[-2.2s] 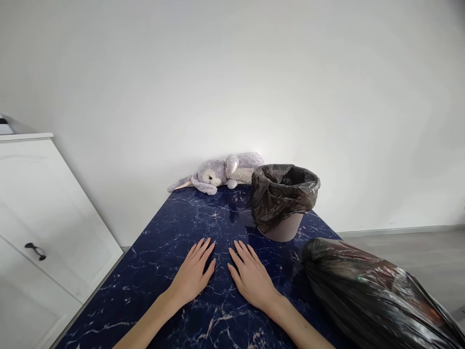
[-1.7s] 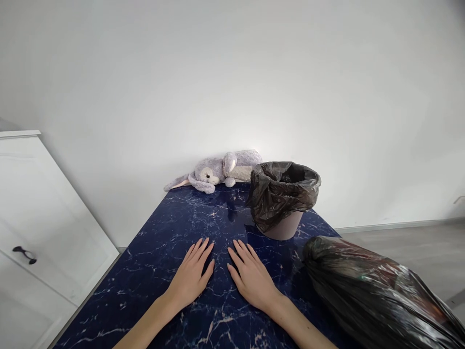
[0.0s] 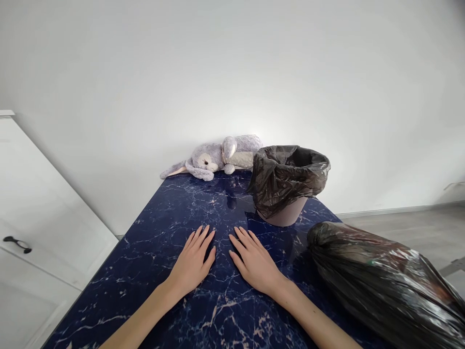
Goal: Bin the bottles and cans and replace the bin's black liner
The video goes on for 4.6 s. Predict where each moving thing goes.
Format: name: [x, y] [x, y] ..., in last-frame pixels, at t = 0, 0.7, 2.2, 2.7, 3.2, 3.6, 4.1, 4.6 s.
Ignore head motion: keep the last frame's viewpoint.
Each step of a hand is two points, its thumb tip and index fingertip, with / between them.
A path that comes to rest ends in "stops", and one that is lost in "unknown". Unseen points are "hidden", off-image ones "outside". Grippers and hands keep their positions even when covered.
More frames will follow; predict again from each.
black plastic trash bag: [382, 282] [382, 282] [382, 282] [382, 282] [314, 272] [233, 245] [213, 231] [215, 231]
left hand: [215, 251]/[217, 230] [215, 250]/[217, 230] [215, 250]/[217, 232] [216, 250]/[216, 232] [216, 252]/[218, 233] [216, 253]/[213, 226] [206, 251]/[215, 232] [202, 251]/[214, 227]
right hand: [230, 253]/[229, 235] [230, 253]/[228, 235] outside/[323, 340] unknown

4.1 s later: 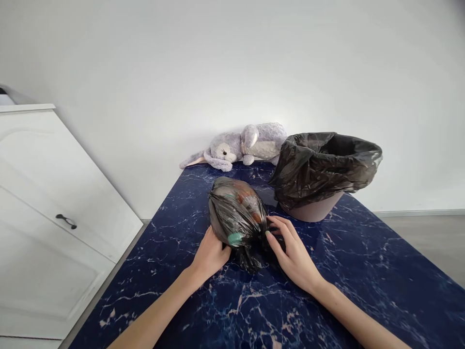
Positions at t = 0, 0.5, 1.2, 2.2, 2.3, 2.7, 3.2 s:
left hand: [228, 238]/[236, 220] [224, 238]/[236, 216] [228, 243]/[242, 221] [241, 243]/[250, 233] [241, 241]/[250, 233] [238, 239]/[242, 232] [229, 234]/[229, 227]
right hand: [270, 234]/[266, 218] [273, 235]/[269, 223] [272, 240]/[267, 229] [266, 246]/[263, 246] [266, 245]/[264, 245] [273, 237]/[271, 238] [288, 226]/[288, 227]

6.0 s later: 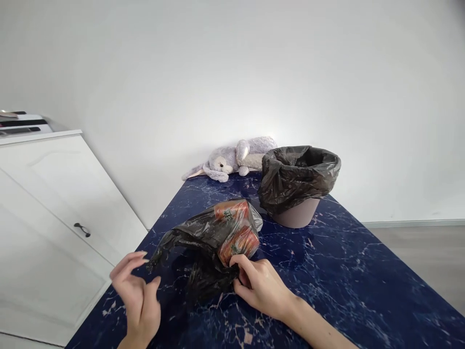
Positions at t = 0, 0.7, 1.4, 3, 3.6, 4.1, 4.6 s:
black plastic trash bag: [211, 244] [210, 246] [210, 251] [208, 249] [208, 254] [212, 264] [208, 267]
orange Mirinda can: [238, 245] [238, 245] [238, 245] [234, 260] [225, 267] [174, 277] [110, 290]
right hand: [242, 280]/[230, 268] [236, 287]/[232, 279] [230, 289]/[239, 285] [247, 263]/[249, 263] [250, 255]/[251, 256] [247, 257]/[248, 257] [246, 257]/[247, 257]

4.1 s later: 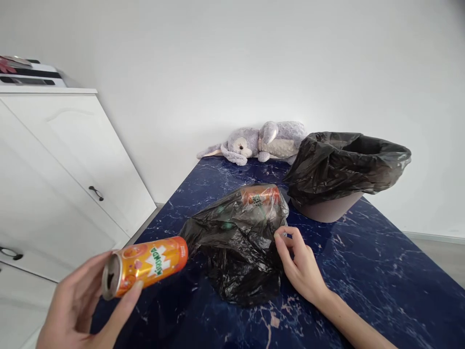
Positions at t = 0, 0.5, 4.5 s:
orange Mirinda can: [192, 247] [129, 250] [137, 248]
right hand: [277, 238]/[276, 240] [277, 239]/[275, 239] [271, 246]/[274, 238]

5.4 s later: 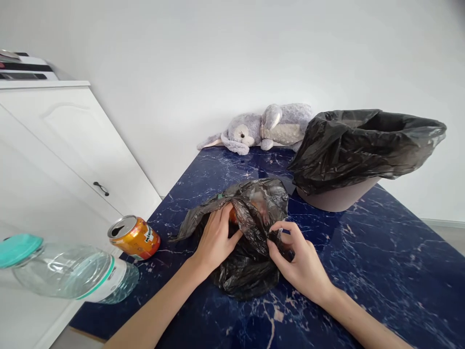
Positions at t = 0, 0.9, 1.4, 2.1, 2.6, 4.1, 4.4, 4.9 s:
black plastic trash bag: [246, 233] [239, 236] [246, 227] [240, 237] [239, 238] [248, 223] [256, 223] [267, 224]
orange Mirinda can: [241, 212] [197, 290] [139, 278] [168, 233] [171, 219] [164, 217] stops
left hand: [241, 227]/[237, 203] [175, 309]/[166, 270] [131, 285]/[123, 240] [168, 232]/[160, 214] [174, 212]/[165, 194] [243, 199]/[247, 181] [235, 203]/[240, 181] [249, 233]/[238, 214]
right hand: [270, 242]/[270, 232] [282, 227]/[289, 221] [308, 214]/[316, 211] [295, 219]/[303, 216] [292, 222]/[299, 218] [278, 250]/[265, 228] [285, 233]/[273, 215] [316, 206]/[307, 199]

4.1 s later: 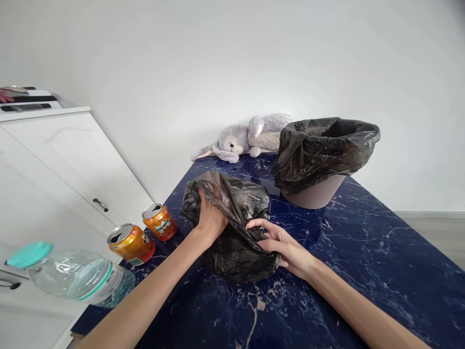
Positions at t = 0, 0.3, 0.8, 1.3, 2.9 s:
black plastic trash bag: [234, 225] [238, 225] [252, 225] [256, 232] [264, 280]
clear bottle with teal cap: hidden hidden [239, 219] hidden [174, 200]
left hand: [231, 204]/[234, 187] [225, 208]/[228, 188] [231, 234]/[223, 218] unknown
right hand: [255, 245]/[247, 228] [262, 230]/[254, 216] [291, 205]/[286, 200] [306, 205]/[305, 198] [310, 223]/[307, 212]

